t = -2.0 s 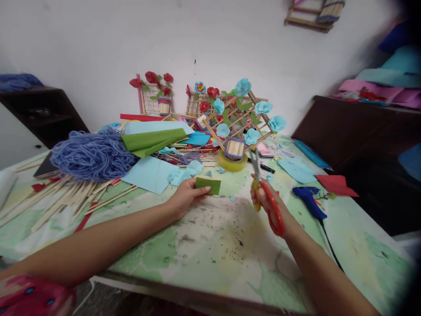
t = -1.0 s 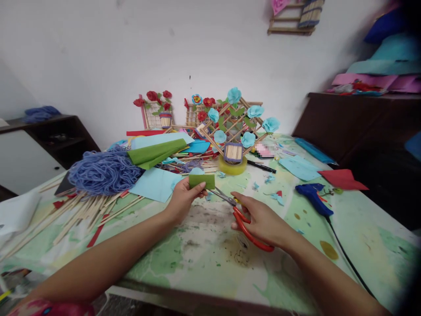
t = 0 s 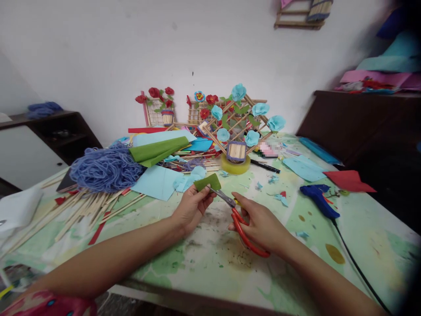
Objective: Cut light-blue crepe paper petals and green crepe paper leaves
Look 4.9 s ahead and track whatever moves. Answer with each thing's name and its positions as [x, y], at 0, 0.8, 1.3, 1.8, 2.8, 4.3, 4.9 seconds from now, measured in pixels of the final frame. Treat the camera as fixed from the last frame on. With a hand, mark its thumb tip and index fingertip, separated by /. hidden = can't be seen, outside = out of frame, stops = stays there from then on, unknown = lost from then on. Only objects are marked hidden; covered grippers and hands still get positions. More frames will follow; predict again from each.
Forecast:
red and yellow-handled scissors: [238, 218] [239, 216] [238, 216] [238, 215] [238, 217] [235, 214] [246, 206]
small folded green crepe paper piece: [207, 183] [208, 185] [208, 185] [208, 186] [208, 185] [222, 206] [230, 210]
left hand: [212, 187]/[209, 183] [214, 190]/[212, 182] [214, 191]/[213, 183] [213, 190]/[213, 186] [211, 187]/[210, 187] [229, 210]/[229, 209] [229, 213]/[225, 211]
right hand: [230, 222]/[232, 193] [231, 221]/[231, 194] [231, 220]/[231, 195] [231, 221]/[228, 204] [230, 224]/[230, 210] [225, 224]/[226, 202] [237, 214]/[237, 195]

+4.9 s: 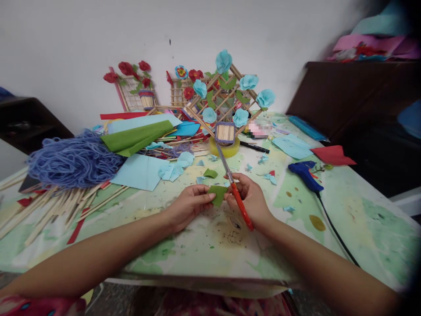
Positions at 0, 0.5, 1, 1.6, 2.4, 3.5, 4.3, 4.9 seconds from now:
red and yellow-handled scissors: [234, 189] [233, 192] [230, 201] [230, 201] [230, 202] [230, 201] [230, 203] [243, 181]
small folded green crepe paper piece: [218, 194] [202, 174] [194, 167] [196, 168] [198, 169] [201, 174] [204, 183] [209, 183]
left hand: [217, 197]/[213, 196] [202, 178]/[199, 178] [192, 170]/[191, 169] [196, 174]/[194, 173] [198, 176]/[196, 176] [199, 178]/[194, 182] [202, 182]/[196, 186] [199, 182]/[193, 187]
right hand: [225, 197]/[225, 178] [225, 199]/[228, 184] [221, 204]/[223, 184] [223, 204]/[222, 186] [221, 205]/[220, 189] [219, 206]/[223, 197] [222, 203]/[228, 204] [236, 182]/[242, 183]

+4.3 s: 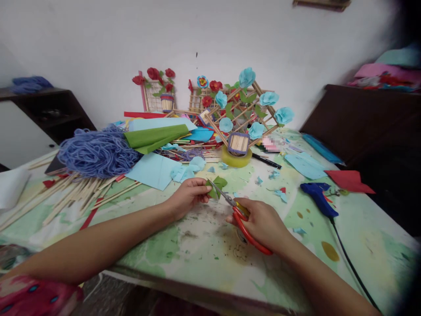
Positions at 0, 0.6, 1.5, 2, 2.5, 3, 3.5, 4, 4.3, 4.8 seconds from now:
red and yellow-handled scissors: [239, 214] [254, 194] [250, 196] [250, 196] [248, 198] [250, 196] [250, 196] [254, 193] [254, 197] [254, 203]
small folded green crepe paper piece: [214, 190] [218, 190] [218, 190] [218, 190] [218, 190] [218, 191] [219, 191] [220, 190] [230, 186] [234, 198]
triangular green crepe paper piece: [209, 184] [208, 187] [207, 193] [210, 194] [213, 189] hidden hidden hidden hidden hidden
left hand: [214, 189]/[208, 192] [211, 188]/[203, 193] [205, 192]/[212, 193] [205, 183]/[211, 182] [215, 194]/[216, 182] [221, 200]/[225, 200] [216, 193]/[226, 187] [223, 191]/[222, 192] [230, 189]/[225, 185] [236, 203]/[231, 193]
right hand: [231, 214]/[237, 215] [247, 194]/[252, 196] [244, 194]/[250, 197] [244, 196]/[250, 196] [245, 195]/[251, 199] [246, 195]/[251, 196] [245, 194]/[252, 197] [246, 192]/[252, 192] [240, 202]/[244, 188] [239, 207]/[240, 191]

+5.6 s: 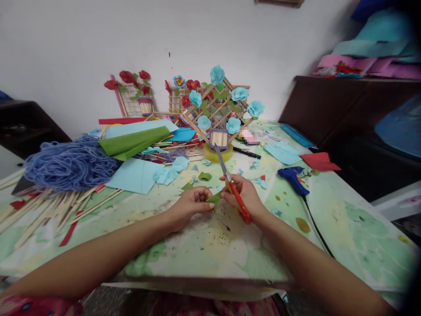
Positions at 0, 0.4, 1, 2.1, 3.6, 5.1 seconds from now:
red and yellow-handled scissors: [232, 186] [231, 189] [223, 201] stops
small folded green crepe paper piece: [214, 199] [210, 190] [189, 172] [193, 173] [193, 177] [192, 180]
left hand: [216, 206]/[211, 201] [211, 195]/[209, 192] [194, 177]/[190, 173] [197, 178]/[196, 176] [194, 175]/[192, 179] [193, 175]/[192, 175]
right hand: [222, 195]/[221, 180] [221, 195]/[222, 181] [216, 203]/[218, 183] [217, 203]/[218, 189] [215, 204]/[219, 202] [214, 203]/[221, 202]

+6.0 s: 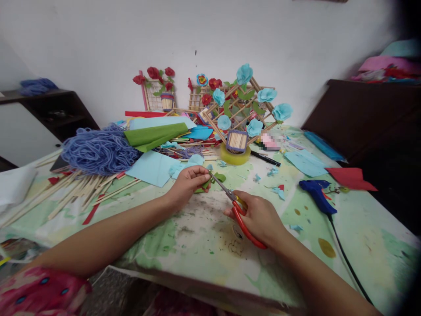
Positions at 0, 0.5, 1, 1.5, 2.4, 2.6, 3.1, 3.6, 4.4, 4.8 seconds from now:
small folded green crepe paper piece: [206, 180] [203, 177] [200, 169] [200, 169] [201, 167] [203, 170] [203, 170] [203, 170] [206, 172] [205, 172]

